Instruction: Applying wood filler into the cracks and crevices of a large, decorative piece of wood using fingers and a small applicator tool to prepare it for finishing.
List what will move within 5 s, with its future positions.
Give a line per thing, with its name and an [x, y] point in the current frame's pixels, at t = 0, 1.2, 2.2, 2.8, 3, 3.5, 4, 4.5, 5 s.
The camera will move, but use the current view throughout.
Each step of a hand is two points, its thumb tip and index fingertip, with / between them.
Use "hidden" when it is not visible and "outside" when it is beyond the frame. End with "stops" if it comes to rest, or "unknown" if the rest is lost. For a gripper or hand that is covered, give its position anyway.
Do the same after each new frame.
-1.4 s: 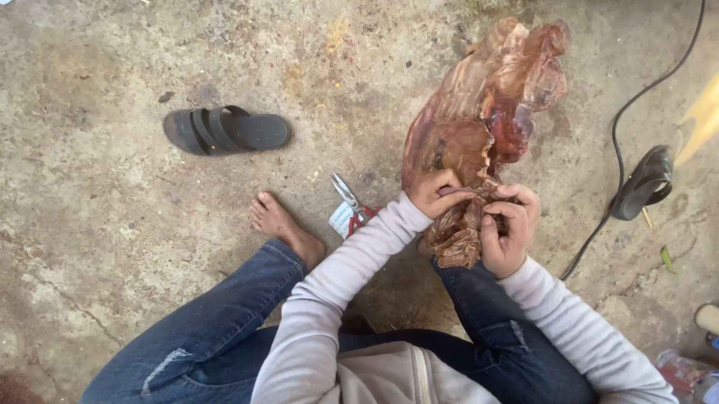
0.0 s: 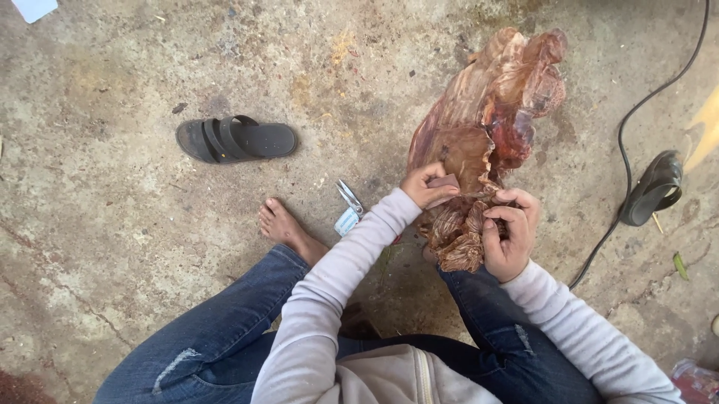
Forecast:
small folded piece of sandpaper: [445, 183] [473, 165] [465, 177] [477, 153] [447, 150] [458, 151] [469, 150] [462, 152] [454, 136]
left hand: [458, 190]/[444, 186] [481, 164]/[485, 164] [466, 173]/[470, 173] [479, 149]/[482, 147] [449, 148]/[451, 142] [459, 152]/[464, 149] [471, 148]/[474, 148] [461, 151]/[465, 149] [462, 138]/[462, 136]

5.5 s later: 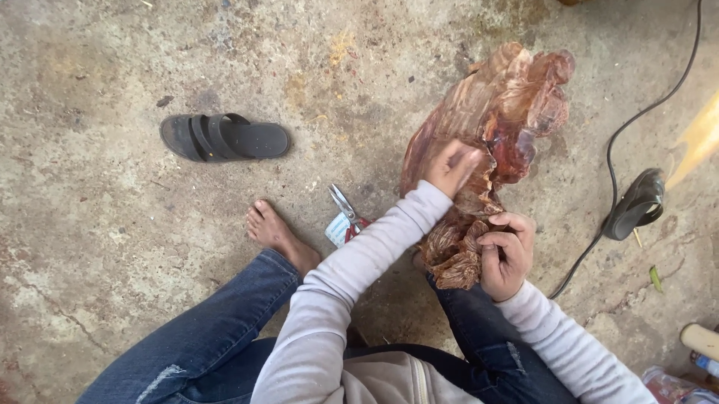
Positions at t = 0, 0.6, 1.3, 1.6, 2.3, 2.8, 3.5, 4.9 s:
carved reddish-brown wood piece: [483, 155] [483, 153] [481, 150] [478, 151] [475, 147] [476, 141] [472, 141] [470, 155]
small folded piece of sandpaper: [469, 155] [470, 144] [455, 141] [437, 151] [454, 160] [450, 159] [448, 155] [453, 169]
left hand: [478, 155]/[478, 158] [481, 146]/[481, 142] [464, 142]/[460, 141] [451, 150]/[444, 147] [456, 162]/[459, 158] [449, 156]/[455, 157] [448, 153]/[452, 153] [456, 168]/[460, 166]

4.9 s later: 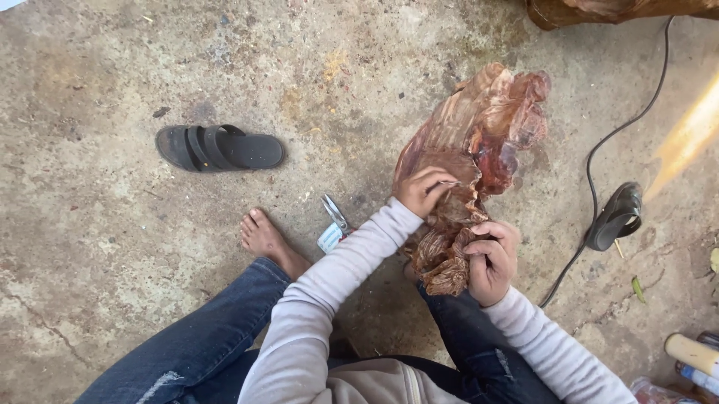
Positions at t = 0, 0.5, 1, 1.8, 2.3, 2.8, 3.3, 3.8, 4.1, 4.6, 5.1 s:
carved reddish-brown wood piece: [466, 171] [470, 169] [465, 163] [441, 155] [436, 164] [450, 162] [455, 157] [448, 156] [455, 151] [456, 136] [449, 133]
small folded piece of sandpaper: [447, 183] [430, 177] [436, 189] hidden hidden hidden hidden hidden hidden hidden hidden
left hand: [450, 183]/[454, 180] [435, 177]/[437, 172] [452, 187]/[447, 184] [388, 158]/[387, 154] [388, 149]/[382, 141] [391, 157]/[392, 146] [384, 175]/[402, 150] [391, 169]/[402, 153] [402, 191]/[416, 170] [425, 156]/[406, 163] [406, 176]/[424, 153]
right hand: [476, 245]/[464, 251] [476, 246]/[464, 249] [473, 240]/[462, 245] [435, 229]/[427, 227] [422, 243]/[419, 242] [429, 239]/[424, 238] [437, 235]/[430, 234] [452, 231]/[441, 238] [462, 228]/[450, 233] [463, 214]/[452, 223] [459, 213]/[447, 221]

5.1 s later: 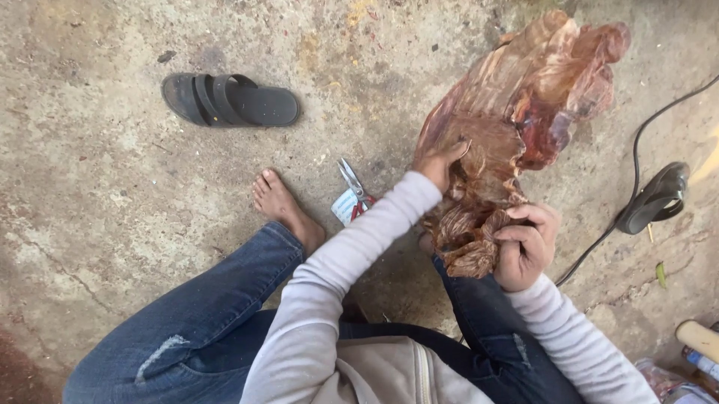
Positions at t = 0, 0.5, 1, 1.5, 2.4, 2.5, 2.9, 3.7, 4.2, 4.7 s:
carved reddish-brown wood piece: [509, 132] [502, 147] [503, 152] [506, 148] [505, 133] [503, 133] [506, 134] [504, 131] stops
left hand: [442, 169]/[466, 145] [442, 209]/[457, 186] [439, 193]/[454, 178] [441, 181]/[447, 176] [431, 228]/[439, 188] [424, 219]/[439, 183] [426, 216]/[449, 189] [424, 177]/[426, 187] [422, 176]/[426, 189] [420, 221]/[429, 192]

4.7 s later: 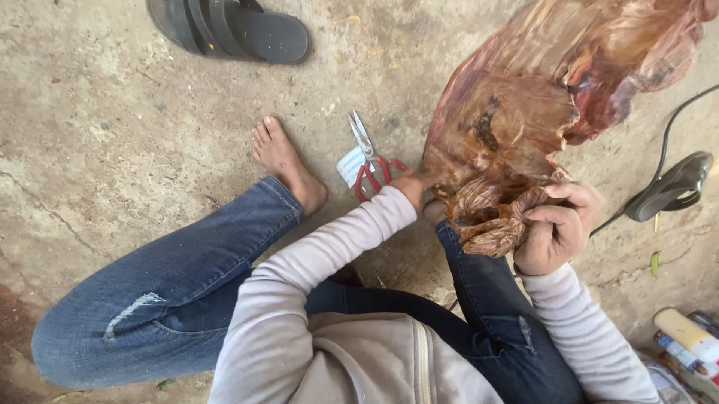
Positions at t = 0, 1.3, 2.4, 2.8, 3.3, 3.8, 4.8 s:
carved reddish-brown wood piece: [546, 104] [540, 108] [540, 110] [532, 113] [539, 143] [558, 139] [548, 125]
small folded piece of sandpaper: hidden hidden hidden hidden [400, 198] [375, 157] [481, 159]
left hand: [433, 206]/[445, 175] [423, 157]/[424, 167] [436, 205]/[422, 176] [419, 221]/[437, 197] [391, 199]/[396, 195] [365, 162]/[362, 161] [467, 162]/[454, 168]
right hand: [538, 212]/[529, 219] [533, 208]/[525, 217] [535, 207]/[527, 215] [531, 191]/[524, 199] [517, 189]/[535, 179] [472, 210]/[489, 197] [517, 227]/[529, 205]

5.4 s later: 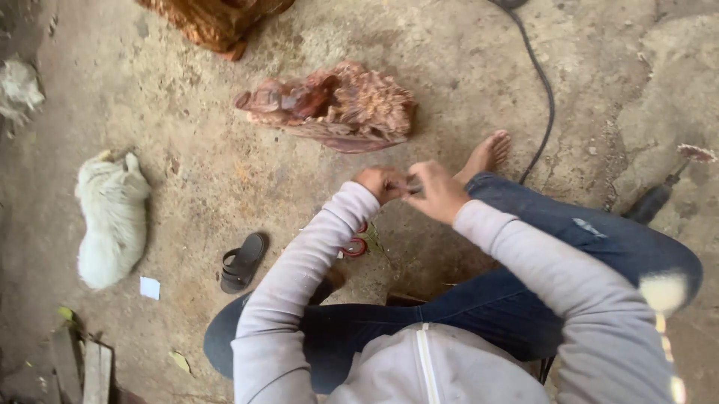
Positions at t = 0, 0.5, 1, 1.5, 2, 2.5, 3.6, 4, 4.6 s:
carved reddish-brown wood piece: [331, 108] [343, 112] [330, 109] [329, 101] [336, 98] [336, 97] [339, 94] [339, 94] [332, 98]
small folded piece of sandpaper: [409, 185] [413, 163] [407, 145] [398, 144] [411, 142] [406, 158] [388, 148] [390, 132] [397, 125]
left hand: [407, 194]/[405, 187] [353, 129]/[351, 100] [349, 109]/[353, 95] [338, 100]/[344, 93] [330, 98]/[339, 92] [330, 97]/[338, 90] [332, 93]/[341, 88] [334, 95]/[342, 90] [330, 102]/[341, 95]
right hand: [406, 196]/[411, 173] [417, 154]/[416, 155] [405, 138]/[403, 147] [398, 138]/[397, 146] [409, 137]/[407, 143] [404, 155]/[405, 155] [392, 139]/[392, 145] [396, 125]/[398, 123] [390, 121]/[394, 120]

